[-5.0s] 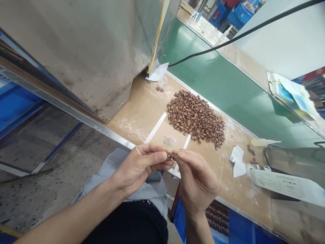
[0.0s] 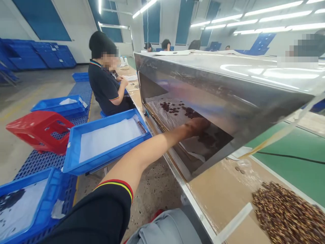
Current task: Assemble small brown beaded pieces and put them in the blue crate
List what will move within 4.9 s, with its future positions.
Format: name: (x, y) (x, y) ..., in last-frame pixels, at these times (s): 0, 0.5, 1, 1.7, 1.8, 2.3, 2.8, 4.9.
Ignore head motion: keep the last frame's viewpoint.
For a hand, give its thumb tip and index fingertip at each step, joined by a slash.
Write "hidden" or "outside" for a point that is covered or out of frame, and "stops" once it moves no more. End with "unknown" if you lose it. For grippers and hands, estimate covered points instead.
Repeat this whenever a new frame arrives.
small brown disc: hidden hidden (213, 214) (254, 227) hidden hidden hidden hidden

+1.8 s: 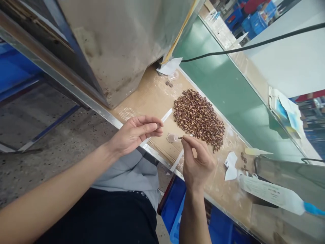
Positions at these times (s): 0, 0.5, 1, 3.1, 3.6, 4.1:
small brown and gold beaded piece: (180, 138) (177, 137) (176, 136) hidden hidden (187, 143)
right hand: (186, 140)/(183, 138) (182, 138)/(177, 136) (182, 137)/(179, 136) unknown

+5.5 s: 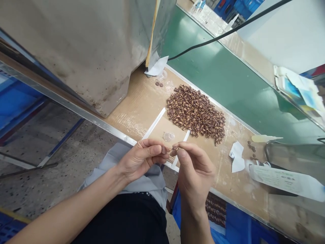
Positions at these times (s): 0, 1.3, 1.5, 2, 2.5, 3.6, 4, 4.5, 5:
small brown disc: (164, 150) (166, 151) (166, 151) (167, 151) (168, 151) (203, 151) (203, 150) (208, 159) (198, 176)
small brown and gold beaded piece: (175, 148) (171, 150) (170, 150) (171, 151) (170, 151) (203, 151) (203, 150) (210, 159) (200, 176)
left hand: (164, 148)/(164, 150) (166, 148)/(164, 148) (166, 147)/(164, 147) (168, 147)/(165, 148) (170, 147)/(165, 149) (173, 148)/(169, 148) (175, 149)/(170, 147) (186, 168)/(184, 168) (195, 174)/(193, 184)
right hand: (178, 149)/(179, 146) (174, 151)/(175, 150) (174, 152)/(175, 150) (174, 152)/(175, 151) (172, 153)/(173, 151) (207, 153)/(205, 151) (208, 153)/(205, 150) (213, 162)/(212, 159) (205, 173)/(205, 173)

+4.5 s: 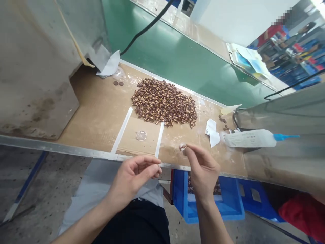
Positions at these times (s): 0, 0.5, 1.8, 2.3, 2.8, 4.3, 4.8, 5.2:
small brown disc: (182, 148) (172, 169) hidden hidden hidden hidden hidden hidden
small brown and gold beaded piece: (183, 147) (174, 168) hidden hidden hidden hidden hidden hidden
left hand: (159, 165)/(160, 165) (169, 169)/(169, 179) unknown
right hand: (186, 148)/(185, 146) (178, 164)/(178, 164) (189, 191)/(190, 191) (184, 194)/(186, 192) (203, 191)/(202, 197) unknown

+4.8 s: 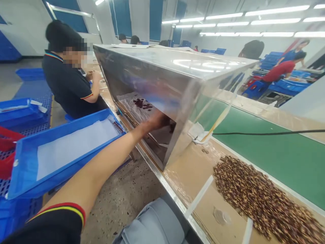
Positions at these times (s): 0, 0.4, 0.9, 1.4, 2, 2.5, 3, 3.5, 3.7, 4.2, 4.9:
small brown disc: hidden hidden (222, 228) (235, 237) hidden hidden hidden hidden hidden hidden hidden
small brown and gold beaded piece: hidden hidden outside (240, 241) outside (246, 225) (230, 212) (231, 211) stops

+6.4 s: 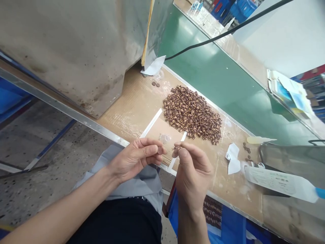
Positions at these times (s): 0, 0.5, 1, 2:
small brown disc: (160, 150) (162, 151) (161, 152) (164, 155)
small brown and gold beaded piece: (177, 148) (170, 148) (169, 149) (169, 155)
right hand: (179, 149)/(180, 146) (173, 151)/(174, 147) (171, 151)/(173, 148) (171, 155)/(172, 155)

